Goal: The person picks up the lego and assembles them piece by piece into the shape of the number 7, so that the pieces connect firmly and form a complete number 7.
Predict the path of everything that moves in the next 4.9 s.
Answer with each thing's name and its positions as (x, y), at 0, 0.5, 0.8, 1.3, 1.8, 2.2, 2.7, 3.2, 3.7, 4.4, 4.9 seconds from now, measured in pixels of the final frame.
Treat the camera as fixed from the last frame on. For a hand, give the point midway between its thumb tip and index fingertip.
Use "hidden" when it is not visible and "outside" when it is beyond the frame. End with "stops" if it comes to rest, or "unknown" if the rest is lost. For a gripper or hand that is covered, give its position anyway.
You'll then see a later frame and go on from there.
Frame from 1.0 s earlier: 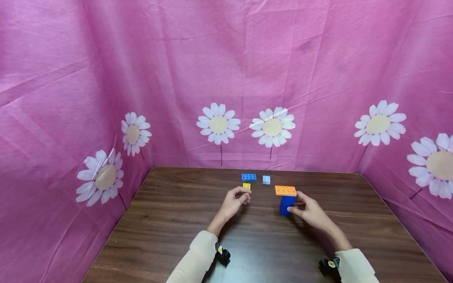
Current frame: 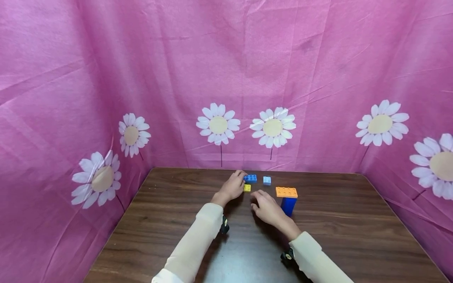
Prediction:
long blue lego brick: (251, 178) (246, 182) (245, 184) (245, 186) (242, 187) (241, 185) (242, 187) (244, 186) (244, 186) (245, 189) (248, 191)
small yellow lego plate: (247, 188) (245, 190) (247, 195) (249, 202) (249, 199) (247, 199) (244, 199) (244, 195) stops
left hand: (250, 180) (247, 185) (246, 188) (249, 189) (246, 189) (243, 185) (243, 186) (242, 187) (246, 193) stops
right hand: (256, 203) (251, 199) (254, 202) (253, 205) (250, 201) (251, 201) (249, 200) (250, 195) stops

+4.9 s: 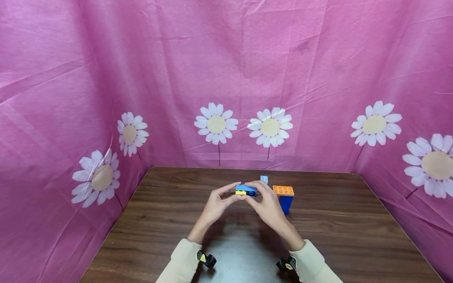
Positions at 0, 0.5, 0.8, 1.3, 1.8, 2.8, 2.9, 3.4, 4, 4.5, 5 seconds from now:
dark blue lego column with orange top plate: (285, 200) (285, 200) (285, 200) (285, 200) (285, 200) (285, 200) (285, 200) (285, 200) (276, 202) (266, 206) (261, 205)
left hand: (245, 191) (247, 193) (250, 193) (252, 193) (253, 193) (260, 190) (260, 190) (259, 191) (259, 191) (257, 188) (255, 189)
right hand: (248, 193) (250, 195) (251, 195) (253, 194) (253, 194) (255, 193) (258, 193) (288, 190) (282, 195) (270, 197) (264, 196)

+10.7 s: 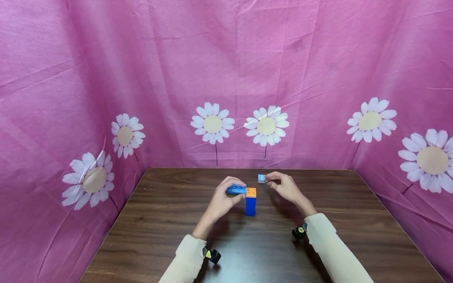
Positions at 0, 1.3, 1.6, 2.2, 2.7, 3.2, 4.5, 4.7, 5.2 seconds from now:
small pale blue lego brick: (261, 178) (262, 183) (262, 182) (263, 181) (262, 178) (260, 177) (254, 186) stops
right hand: (273, 182) (268, 183) (268, 183) (267, 181) (266, 179) (262, 179) (257, 189) stops

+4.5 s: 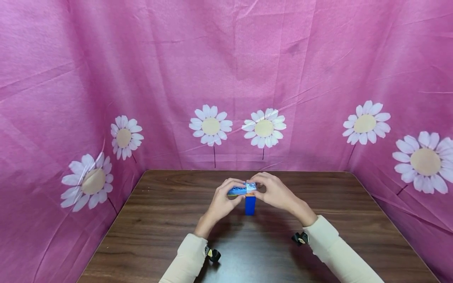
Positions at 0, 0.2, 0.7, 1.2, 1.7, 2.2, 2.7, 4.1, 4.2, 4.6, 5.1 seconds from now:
long blue lego brick: (237, 191) (237, 191) (237, 191) (237, 191) (237, 191) (237, 191) (238, 191) (237, 188) (237, 188) (238, 184) (240, 181)
left hand: (250, 193) (250, 193) (251, 193) (251, 193) (251, 193) (251, 193) (251, 194) (241, 187) stops
right hand: (254, 190) (255, 190) (255, 191) (255, 192) (255, 193) (254, 193) (255, 193) (255, 204) (255, 204) (256, 203) (262, 200)

